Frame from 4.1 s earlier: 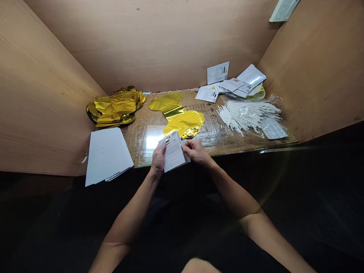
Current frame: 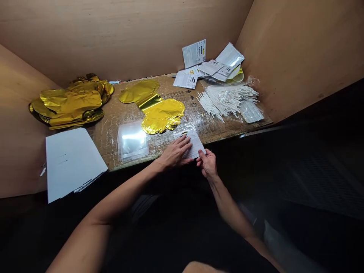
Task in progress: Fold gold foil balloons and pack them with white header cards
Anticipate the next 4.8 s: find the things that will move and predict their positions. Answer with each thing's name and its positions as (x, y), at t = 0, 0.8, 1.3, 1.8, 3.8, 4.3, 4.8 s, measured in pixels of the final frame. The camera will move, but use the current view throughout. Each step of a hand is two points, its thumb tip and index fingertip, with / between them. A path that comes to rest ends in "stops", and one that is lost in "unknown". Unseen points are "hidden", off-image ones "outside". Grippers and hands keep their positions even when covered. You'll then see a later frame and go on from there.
white header card: (192, 143) (194, 135) (193, 125) (191, 133) (228, 59) stops
clear plastic sleeve: (189, 140) (193, 134) (190, 124) (189, 134) hidden hidden hidden
gold foil balloon: (160, 112) (160, 112) (160, 112) (160, 112) (147, 95) (145, 87) (164, 126)
left hand: (192, 161)/(193, 145) (192, 147)/(193, 141) (187, 135)/(189, 136) (183, 143)/(187, 144) (146, 98)/(139, 95) (152, 82)/(150, 75) (169, 152)/(172, 147)
right hand: (197, 150)/(198, 154) (197, 147)/(199, 156) (191, 144)/(186, 145) (211, 149)/(211, 141) (188, 125)/(188, 128) (187, 114)/(189, 109) (182, 135)/(188, 131)

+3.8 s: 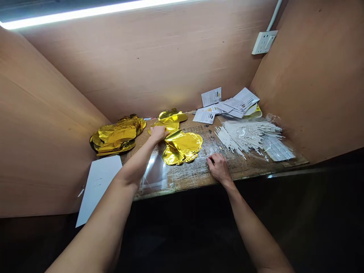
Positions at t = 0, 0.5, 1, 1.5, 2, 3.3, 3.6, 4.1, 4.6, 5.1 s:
gold foil balloon: (172, 129) (173, 126) (185, 159) (178, 175) (178, 179) (184, 209) (180, 203) (170, 210) (180, 205) (153, 203)
white header card: (98, 186) (98, 186) (98, 186) (98, 186) (98, 186) (98, 186) (98, 186) (98, 186) (110, 183) (94, 180)
left hand: (171, 132)/(166, 129) (178, 122)/(178, 117) (188, 186)/(191, 182) (180, 200)/(186, 198) (177, 192)/(182, 182) (179, 207)/(176, 199) (177, 203)/(171, 186) (167, 218)/(174, 216) (103, 184)/(87, 184) (96, 186)/(98, 183)
right hand: (208, 158)/(208, 161) (207, 149)/(209, 144) (202, 170)/(208, 166) (195, 198)/(192, 190) (187, 176)/(191, 176) (187, 191)/(184, 191) (181, 201)/(178, 191) (175, 209)/(178, 211) (181, 202)/(183, 200) (158, 197)/(164, 200)

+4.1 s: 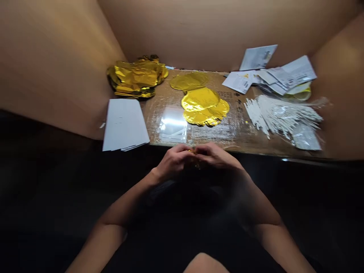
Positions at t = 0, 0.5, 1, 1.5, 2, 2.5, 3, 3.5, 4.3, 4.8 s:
gold foil balloon: (195, 157) (200, 157) (182, 146) (191, 154) hidden hidden hidden hidden hidden hidden
white header card: (125, 124) (127, 124) (115, 115) (179, 142) (200, 161) (200, 171) (202, 158) (201, 143) (197, 142) (198, 151)
left hand: (189, 163)/(195, 163) (124, 122)/(108, 118) (121, 120)/(121, 119) (183, 140)/(184, 144) (203, 149)/(196, 153) (199, 160)/(195, 165) (194, 141)/(189, 139) (200, 134)/(196, 131) (194, 131)/(191, 129) (170, 126)/(160, 123)
right hand: (196, 158)/(197, 161) (201, 155)/(200, 155) (186, 144)/(187, 148) (195, 149)/(200, 153) (203, 152)/(201, 153) (206, 170)/(204, 177) (208, 157)/(209, 166) (258, 114)/(257, 115) (206, 137)/(213, 148) (203, 150)/(198, 148)

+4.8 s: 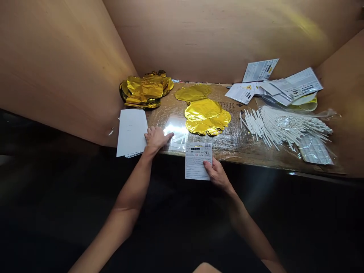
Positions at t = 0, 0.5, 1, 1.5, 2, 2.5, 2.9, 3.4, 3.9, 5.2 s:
white header card: (198, 161) (193, 168) (189, 164) (193, 163) (198, 167) (222, 155) (237, 156) (241, 142) (238, 140) (260, 88)
clear plastic sleeve: (176, 136) (168, 135) (179, 153) (187, 153) (193, 161) (214, 152) (227, 152) (234, 140) (233, 140) (267, 76)
left hand: (173, 134)/(163, 132) (152, 118)/(154, 124) (176, 139)/(183, 139) (186, 147)/(184, 142) (191, 148)/(191, 142) (217, 161)/(215, 157) (219, 171)/(224, 159) (221, 147)/(224, 146) (221, 148)/(224, 146) (198, 123)/(200, 122)
right hand: (204, 160)/(199, 158) (200, 163)/(195, 162) (195, 160)/(191, 162) (198, 160)/(194, 161) (200, 160)/(203, 157) (218, 167)/(217, 167) (225, 166)/(222, 170) (226, 157)/(221, 155) (229, 153)/(224, 154) (233, 118)/(235, 118)

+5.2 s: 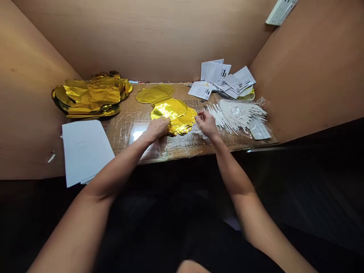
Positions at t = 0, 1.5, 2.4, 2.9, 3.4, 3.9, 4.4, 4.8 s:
gold foil balloon: (170, 111) (156, 90) (180, 128) (180, 144) (176, 152) (165, 156) (156, 163) (168, 177)
gold foil balloon: hidden (185, 114) (185, 114) (185, 114) (185, 114) (185, 114) (181, 123) (182, 124)
left hand: (167, 124)/(169, 123) (149, 77)/(148, 86) (186, 148)/(187, 149) (175, 151)/(176, 151) (176, 163)/(181, 159) (177, 166)/(179, 164) (159, 164)/(162, 162) (157, 166)/(159, 165)
right hand: (197, 114)/(199, 114) (196, 134)/(195, 140) (189, 152)/(186, 143) (189, 147)/(189, 150) (185, 162)/(185, 160) (179, 151)/(183, 155) (181, 137)/(181, 136) (166, 161)/(167, 161)

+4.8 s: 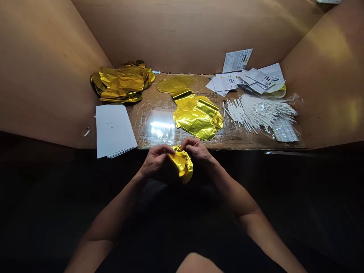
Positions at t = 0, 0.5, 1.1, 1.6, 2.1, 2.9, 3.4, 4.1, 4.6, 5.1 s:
gold foil balloon: (181, 163) (181, 151) (179, 157) (162, 153) (177, 154) hidden hidden hidden hidden hidden
white header card: (114, 130) (114, 130) (114, 129) (107, 122) (140, 129) (186, 138) (180, 136) (175, 136) (178, 142) (188, 146)
white plastic straw: hidden hidden hidden hidden hidden hidden (224, 101) (197, 120) hidden hidden
left hand: (172, 151)/(174, 151) (179, 156)/(177, 147) (121, 127)/(110, 125) (102, 129)/(97, 133) unknown
right hand: (181, 148)/(181, 149) (183, 152)/(180, 147) (180, 154)/(183, 157) (166, 148)/(169, 149) (179, 149)/(183, 153) (222, 112)/(223, 114) (220, 105)/(224, 105) (196, 119)/(200, 124) (186, 131)/(190, 140) (192, 146)/(189, 144)

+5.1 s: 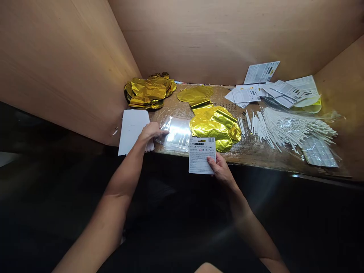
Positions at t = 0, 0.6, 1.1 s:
white header card: (202, 155) (198, 157) (177, 169)
left hand: (168, 130)/(158, 125) (161, 124)/(158, 126) (151, 118)/(153, 125)
right hand: (207, 156)/(204, 153) (203, 158)/(199, 153) (186, 164)/(178, 161)

